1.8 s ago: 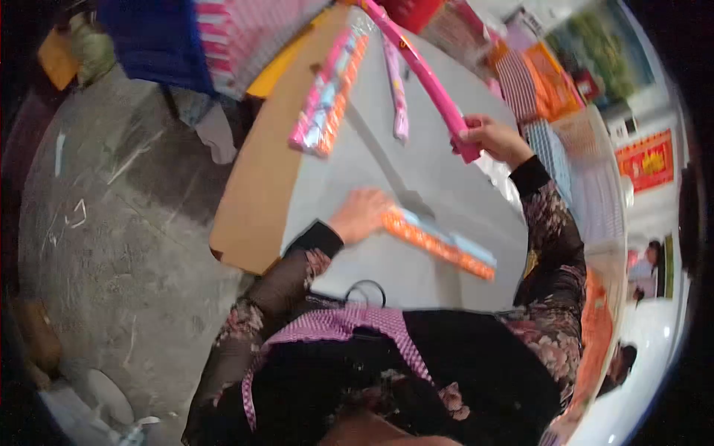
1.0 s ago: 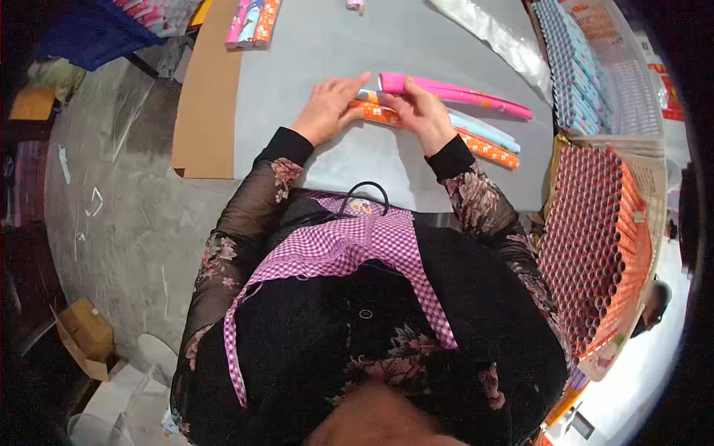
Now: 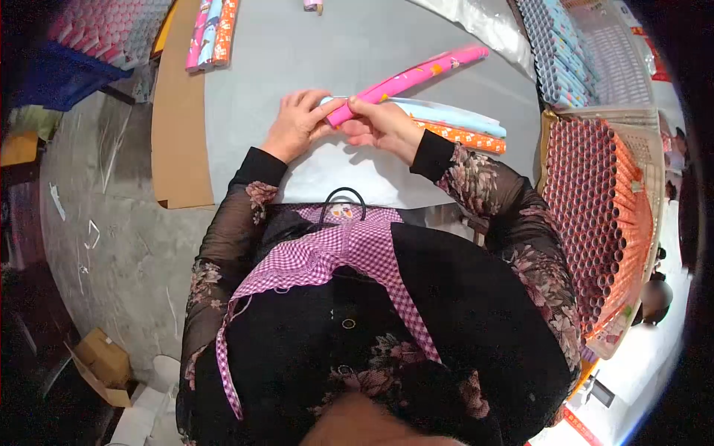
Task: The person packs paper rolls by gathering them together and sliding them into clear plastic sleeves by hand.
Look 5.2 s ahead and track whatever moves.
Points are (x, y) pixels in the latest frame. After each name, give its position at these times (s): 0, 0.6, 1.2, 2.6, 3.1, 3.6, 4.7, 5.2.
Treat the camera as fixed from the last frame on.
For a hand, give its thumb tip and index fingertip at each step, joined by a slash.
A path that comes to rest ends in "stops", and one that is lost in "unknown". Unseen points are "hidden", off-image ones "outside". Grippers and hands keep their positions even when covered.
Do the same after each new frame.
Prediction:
pink patterned paper roll: (411, 78) (404, 81) (407, 83) (406, 103) (428, 104) (424, 104) (417, 107) (412, 104)
light blue patterned paper roll: (415, 110) (397, 113) (404, 109) (403, 115) (426, 119) (425, 118) (417, 121) (412, 118)
orange patterned paper roll: (416, 129) (399, 130) (405, 128) (401, 127) (422, 135) (423, 131) (417, 137) (412, 132)
clear plastic sleeve: hidden hidden hidden hidden hidden hidden outside (357, 57)
left hand: (329, 126)/(342, 101) (322, 125)/(335, 102) (326, 124)/(325, 98) (320, 129)/(315, 75) (339, 133)/(338, 87) (382, 6)/outside outside (229, 65)/(234, 66)
right hand: (351, 99)/(343, 109) (395, 94)/(378, 73) (392, 85)/(385, 73) (371, 134)/(363, 87) (350, 135)/(347, 87) (351, 128)/(351, 89) (352, 128)/(350, 90) (347, 128)/(343, 87)

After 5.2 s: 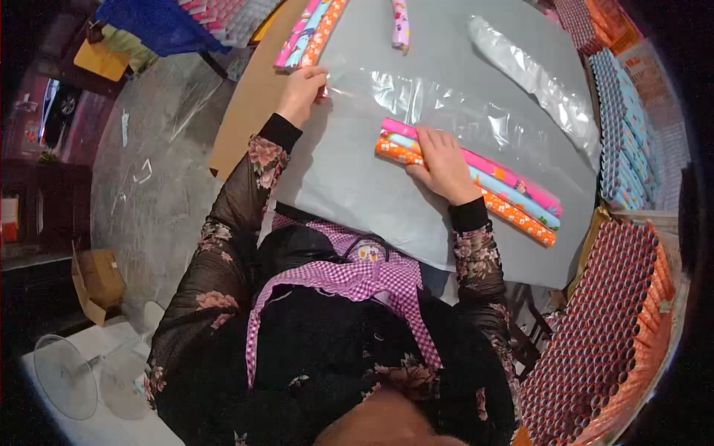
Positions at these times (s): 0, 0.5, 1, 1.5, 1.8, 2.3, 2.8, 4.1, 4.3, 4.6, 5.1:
clear plastic sleeve: (441, 105) (418, 103) (406, 101) (369, 95) (374, 91) (359, 95) (310, 106) (315, 93) (313, 93) (306, 84) (303, 95)
left hand: (326, 74)/(329, 76) (302, 91)/(303, 98) (291, 102)/(288, 111) (252, 80)/(242, 75) (455, 87)/(444, 78) (454, 100)/(451, 100) (386, 96)/(385, 102) (382, 110)/(374, 103) (381, 114)/(375, 112) (371, 103)/(368, 101) (370, 127)/(374, 121)
right hand: (412, 167)/(420, 128) (412, 167)/(419, 128) (413, 166)/(418, 129) (415, 177)/(421, 141) (412, 177)/(419, 142) (413, 179)/(420, 150) (414, 175)/(418, 137) (412, 174)/(409, 141) (412, 173)/(409, 140) (412, 171)/(409, 132) (413, 165)/(412, 132)

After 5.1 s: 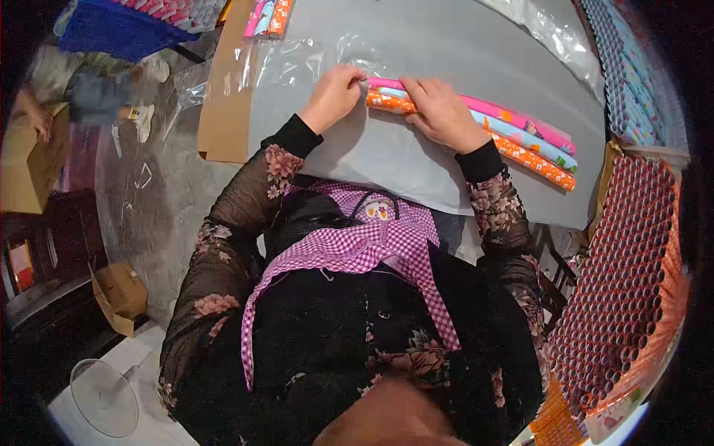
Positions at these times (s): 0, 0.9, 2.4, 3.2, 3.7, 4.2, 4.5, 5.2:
pink patterned paper roll: (480, 106) (483, 103) (484, 92) (487, 98) (497, 104) (495, 109) (479, 99) (474, 109)
light blue patterned paper roll: (476, 119) (480, 116) (480, 105) (484, 110) (494, 118) (493, 120) (474, 110) (470, 121)
orange patterned paper roll: (474, 136) (476, 131) (477, 121) (481, 126) (489, 131) (490, 133) (470, 122) (463, 133)
clear plastic sleeve: (279, 64) (283, 68) (297, 55) (305, 63) (310, 71) (320, 74) (332, 68) (341, 75)
left hand: (357, 82)/(360, 74) (376, 86)/(370, 81) (371, 50)/(378, 53) (391, 99)/(394, 51) (394, 99)/(403, 63) (406, 117)/(419, 81) (435, 124)/(444, 86) (463, 152)/(473, 112)
right hand: (412, 114)/(404, 78) (413, 106)/(405, 74) (409, 86)/(398, 48) (413, 94)/(410, 56) (443, 122)/(449, 74) (488, 139)/(491, 100) (481, 135)/(486, 94) (513, 165)/(522, 127)

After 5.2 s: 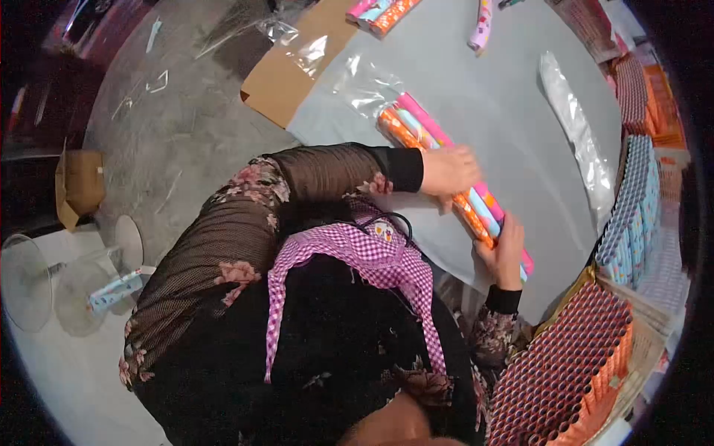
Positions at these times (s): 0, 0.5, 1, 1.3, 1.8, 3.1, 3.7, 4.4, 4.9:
pink patterned paper roll: (470, 176) (477, 185) (453, 142) (448, 146) (447, 147) (424, 115) (426, 120) (439, 132) (438, 133)
light blue patterned paper roll: (461, 184) (467, 192) (444, 149) (438, 154) (436, 154) (413, 124) (417, 130) (427, 142) (426, 143)
orange patterned paper roll: (450, 192) (456, 200) (433, 157) (427, 164) (427, 164) (402, 133) (407, 139) (415, 153) (414, 153)
clear plastic sleeve: (370, 91) (383, 93) (385, 96) (373, 94) (390, 113) (394, 103) (407, 120) (426, 141) (426, 143)
left hand: (441, 208)/(467, 177) (442, 202)/(466, 176) (449, 201)/(471, 177) (439, 208)/(466, 180) (437, 205)/(465, 178) (416, 174)/(446, 143) (430, 186)/(462, 156) (428, 184)/(466, 150) (425, 185)/(468, 149)
right hand: (481, 239)/(505, 211) (481, 244)/(504, 219) (459, 206)/(485, 176) (478, 250)/(504, 216) (481, 249)/(505, 223) (467, 227)/(492, 194) (471, 216)/(494, 192) (486, 202)/(487, 204) (488, 200)/(489, 205)

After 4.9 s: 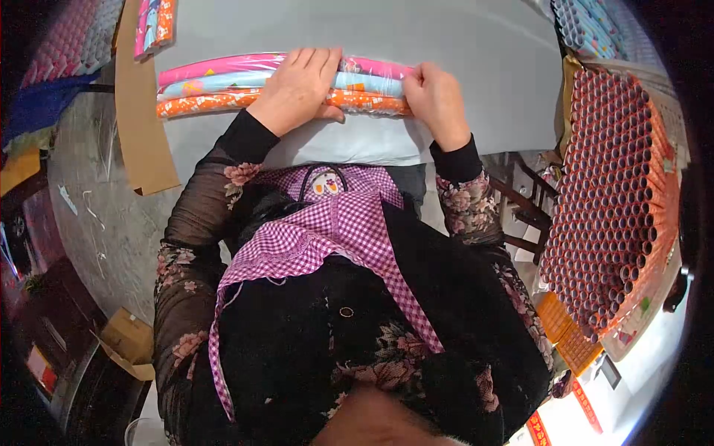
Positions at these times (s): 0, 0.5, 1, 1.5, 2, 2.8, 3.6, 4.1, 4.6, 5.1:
pink patterned paper roll: (299, 61) (304, 61) (309, 59) (285, 61) (281, 60) (304, 65) (279, 63) (304, 60) (291, 56) (294, 59)
light blue patterned paper roll: (297, 80) (301, 79) (308, 76) (286, 77) (282, 78) (301, 82) (279, 81) (304, 79) (291, 73) (294, 76)
orange patterned paper roll: (296, 99) (301, 96) (308, 95) (286, 96) (283, 98) (300, 101) (278, 100) (303, 100) (290, 93) (293, 95)
clear plastic sleeve: (297, 80) (306, 79) (324, 76) (298, 77) (299, 76) (310, 84) (298, 83) (311, 81) (302, 75) (305, 79)
left hand: (334, 115)/(340, 48) (330, 105)/(332, 50) (329, 105)/(331, 50) (330, 118)/(327, 54) (321, 122)/(318, 53) (313, 126)/(326, 66) (312, 126)/(325, 62) (311, 117)/(324, 58) stops
right hand: (408, 75)/(414, 77) (451, 85)/(454, 86) (489, 92)/(476, 94) (464, 101)/(453, 98) (463, 92)/(460, 103) (456, 93)/(452, 100) (457, 90)/(457, 93) (457, 95)/(458, 105) (458, 102)/(459, 110) (461, 96)/(454, 98)

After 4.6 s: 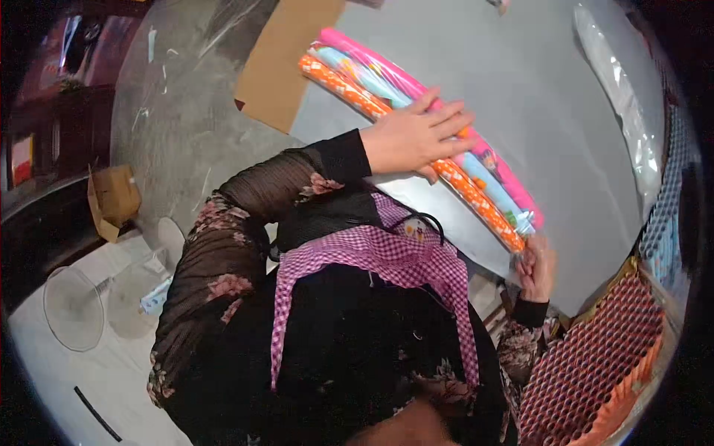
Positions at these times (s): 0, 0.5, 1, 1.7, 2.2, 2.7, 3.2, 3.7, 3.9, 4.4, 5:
pink patterned paper roll: (446, 111) (447, 114) (460, 132) (447, 119) (439, 113) (443, 117) (462, 135) (462, 139) (460, 140) (460, 139) (451, 135)
light blue patterned paper roll: (436, 125) (437, 129) (448, 147) (437, 134) (429, 130) (433, 134) (451, 151) (450, 155) (449, 154) (448, 154) (440, 150)
orange patterned paper roll: (424, 140) (424, 143) (436, 163) (424, 151) (416, 147) (418, 151) (439, 167) (438, 170) (437, 169) (435, 168) (425, 163)
clear plastic sleeve: (440, 128) (440, 133) (453, 150) (442, 137) (436, 132) (441, 136) (458, 157) (457, 163) (457, 162) (464, 171) (444, 154)
left hand: (428, 177)/(472, 139) (427, 173)/(467, 138) (429, 177)/(476, 143) (428, 179)/(472, 143) (428, 183)/(472, 145) (428, 186)/(471, 147) (431, 178)/(477, 142) (428, 176)/(472, 140) (425, 176)/(469, 140) (419, 173)/(465, 136) (437, 204)/(479, 158)
right hand: (533, 236)/(529, 241) (538, 233)/(532, 229) (541, 228)/(539, 233) (522, 257)/(520, 259) (519, 253)/(517, 261) (527, 251)/(519, 243) (518, 250)/(516, 260) (516, 251)/(509, 247) (524, 257)/(521, 248) (533, 268)/(527, 252) (514, 247)/(509, 245)

